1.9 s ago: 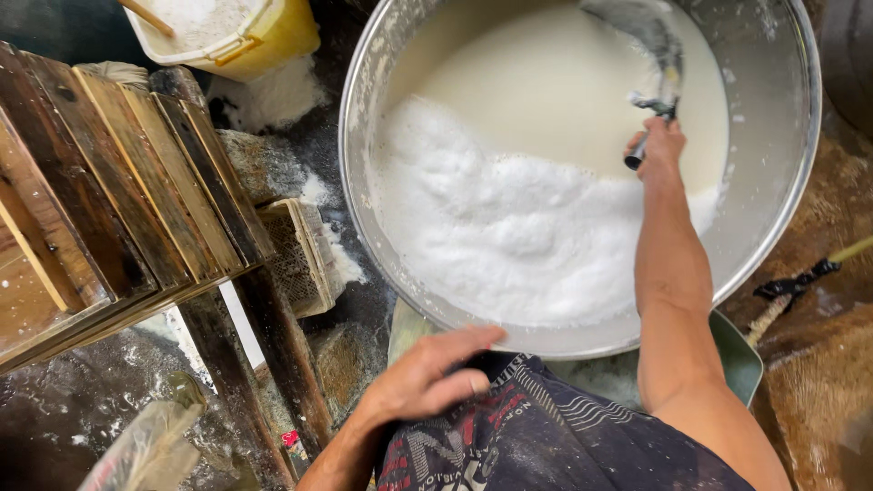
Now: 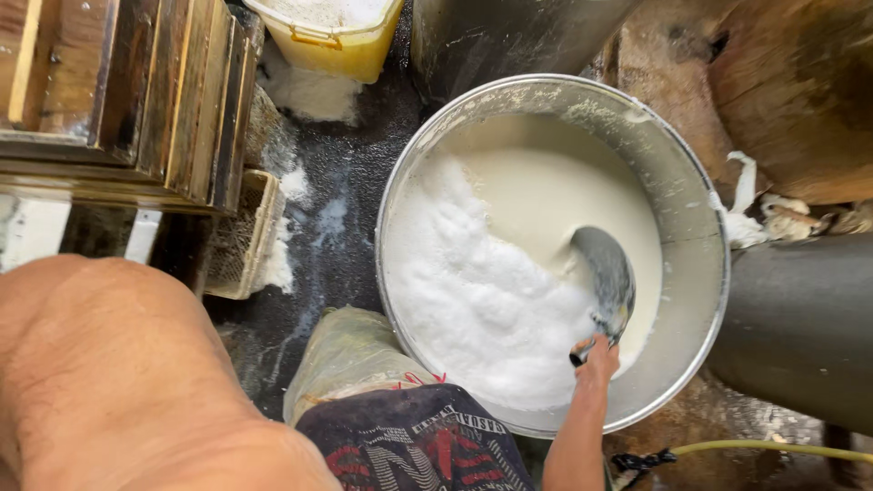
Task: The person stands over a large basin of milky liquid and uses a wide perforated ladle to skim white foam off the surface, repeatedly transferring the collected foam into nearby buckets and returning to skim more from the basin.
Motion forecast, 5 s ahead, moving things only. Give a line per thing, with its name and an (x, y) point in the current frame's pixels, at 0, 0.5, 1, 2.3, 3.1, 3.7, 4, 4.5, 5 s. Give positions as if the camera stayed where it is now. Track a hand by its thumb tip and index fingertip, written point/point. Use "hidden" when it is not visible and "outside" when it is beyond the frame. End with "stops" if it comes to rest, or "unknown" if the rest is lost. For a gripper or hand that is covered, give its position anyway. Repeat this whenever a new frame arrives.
wide metal ladle with tube handle: (606, 284) (543, 174) (527, 234) (565, 180) (544, 263) (580, 331) (582, 270) (567, 163) (546, 225)
right hand: (598, 329)/(602, 327) (548, 214)/(560, 202) (528, 257)/(563, 242) (553, 208)/(555, 209) (544, 281)/(568, 268) (561, 358)/(570, 359) (560, 295)/(561, 300) (566, 190)/(575, 188) (549, 245)/(563, 242)

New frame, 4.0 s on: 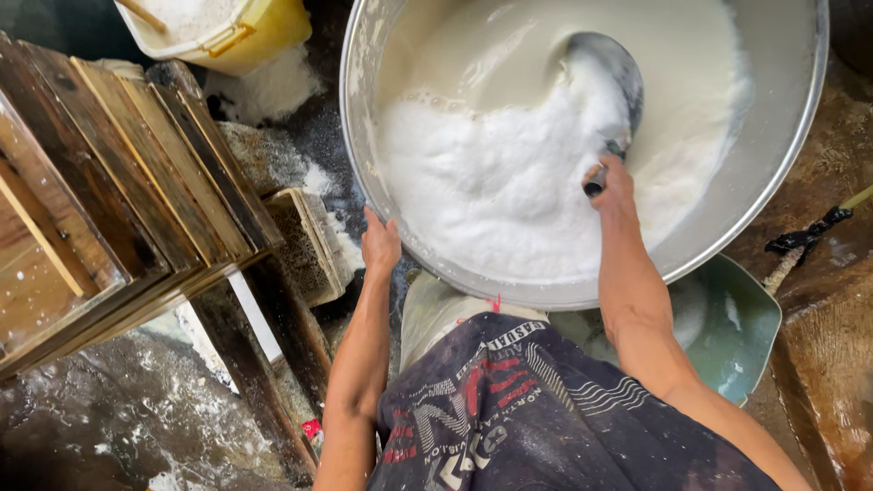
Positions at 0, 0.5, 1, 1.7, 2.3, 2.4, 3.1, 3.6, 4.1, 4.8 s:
wide metal ladle with tube handle: (611, 93) outside (544, 68) (638, 153) (529, 17) outside (508, 94) (581, 180) (600, 267) outside
left hand: (395, 215)/(360, 197) (389, 219)/(356, 203) (389, 218)/(358, 200) (395, 201)/(362, 187) (389, 205)/(356, 192) (389, 206)/(355, 193) (391, 208)/(370, 194) (400, 200)/(385, 189) (417, 249)/(417, 247) (528, 490)/outside
right hand: (598, 137)/(604, 141) (538, 15)/(549, 2) (558, 89)/(575, 74) (638, 191)/(647, 185) (537, 68)/(541, 59) (520, 45)/(523, 32) (518, 118)/(541, 76) (575, 211)/(613, 176) (560, 370)/(618, 351) outside

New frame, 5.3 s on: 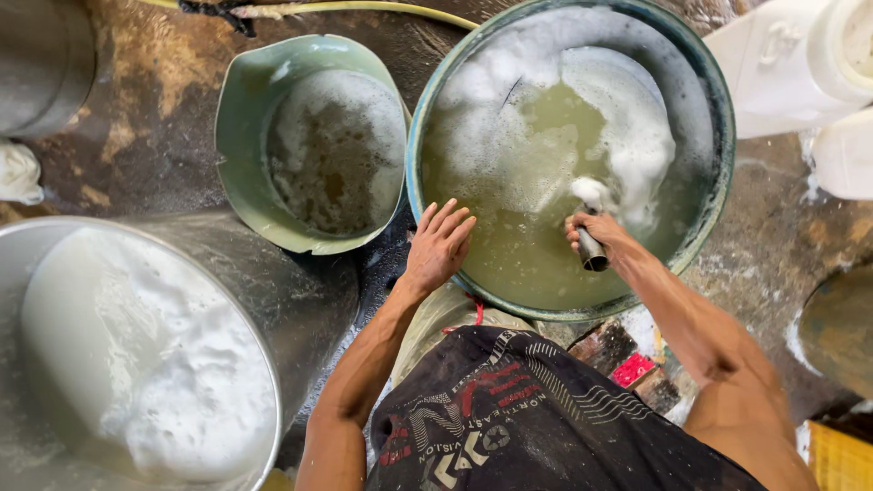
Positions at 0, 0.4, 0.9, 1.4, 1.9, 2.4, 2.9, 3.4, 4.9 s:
wide metal ladle with tube handle: (607, 136) (544, 103) (336, 166) (226, 300) (158, 259) (532, 66) (595, 123) (522, 79) (231, 127)
left hand: (465, 238)/(470, 218) (355, 266)/(335, 252) (283, 368)/(262, 370) (287, 381)/(275, 384) (287, 366)/(272, 368) (425, 235)/(418, 208) (484, 222)/(487, 202) (367, 236)/(347, 220) (312, 276)/(295, 262)
right hand: (568, 215)/(568, 219) (579, 193)/(586, 205) (425, 206)/(432, 216) (289, 301)/(293, 302) (242, 252)/(237, 244) (537, 143)/(541, 126) (564, 188)/(561, 189) (564, 156)/(567, 166) (298, 195)/(296, 189)

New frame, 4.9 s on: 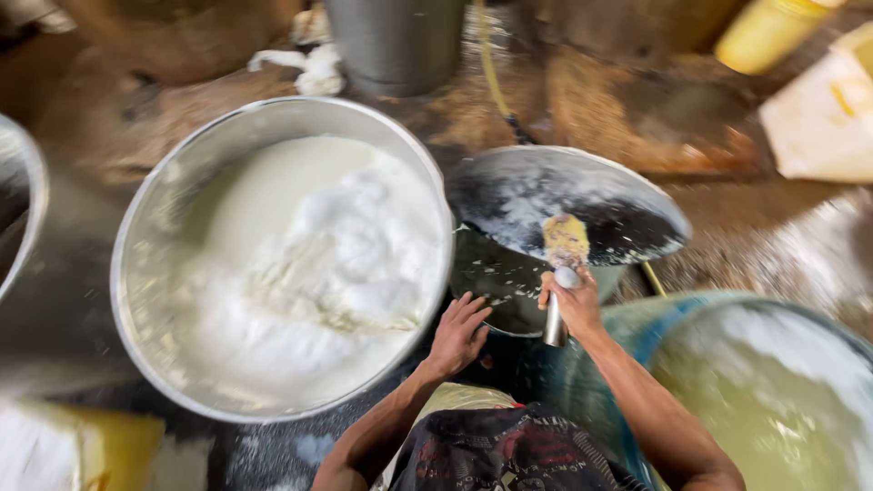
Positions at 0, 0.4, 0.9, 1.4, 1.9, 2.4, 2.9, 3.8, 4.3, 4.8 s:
wide metal ladle with tube handle: (566, 211) (837, 413) (756, 437) (736, 354) (505, 271) (414, 246) (355, 157) (215, 235) (285, 241) (368, 215)
left hand: (483, 331)/(487, 311) (637, 405)/(664, 397) (656, 422)/(675, 412) (516, 338)/(518, 317) (326, 371)/(313, 357) (300, 371)/(284, 364) (302, 374)/(284, 373) (295, 381)/(280, 384) (289, 370)/(276, 374) (290, 370)/(279, 376)
right hand: (549, 280)/(550, 275) (788, 453)/(790, 457) (711, 466)/(701, 467) (733, 437)/(733, 446) (537, 342)/(542, 352) (445, 295)/(448, 299) (384, 177)/(387, 164) (231, 235)/(232, 215) (295, 241)/(289, 211) (396, 226)/(396, 214)

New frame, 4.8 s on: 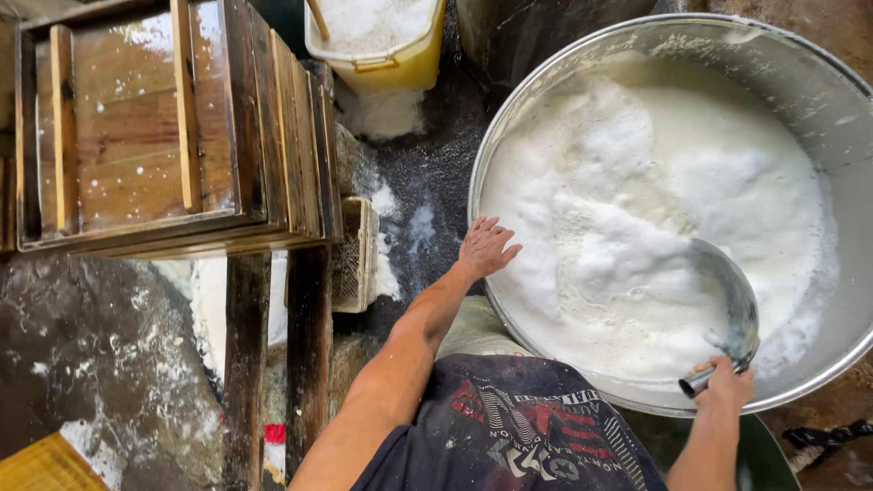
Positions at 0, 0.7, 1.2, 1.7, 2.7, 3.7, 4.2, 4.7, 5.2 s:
wide metal ladle with tube handle: (726, 303) (693, 162) (611, 136) (667, 222) (689, 180) (662, 226) (702, 322) (699, 201) (644, 129)
right hand: (714, 343)/(731, 339) (672, 207)/(671, 209) (622, 155)/(651, 135) (668, 243)/(704, 237) (676, 216)/(673, 218) (668, 244)/(712, 228) (692, 356)/(703, 357) (680, 238)/(676, 245) (651, 147)/(670, 135)

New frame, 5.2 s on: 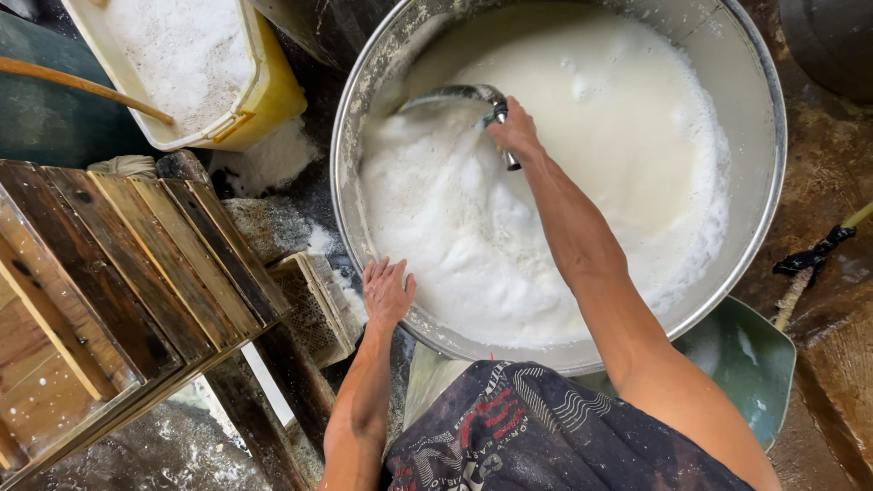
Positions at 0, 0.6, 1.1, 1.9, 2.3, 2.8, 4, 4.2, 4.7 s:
wide metal ladle with tube handle: (464, 101) (545, 178) (616, 234) (460, 83) (473, 148) (596, 218) (465, 99) (480, 136) (577, 202)
right hand: (478, 117)/(492, 94) (554, 194)/(585, 161) (619, 276)/(621, 278) (492, 107)/(498, 95) (494, 164)/(507, 146) (606, 241)/(628, 229) (492, 118)/(503, 98) (497, 151)/(512, 118) (585, 217)/(620, 188)

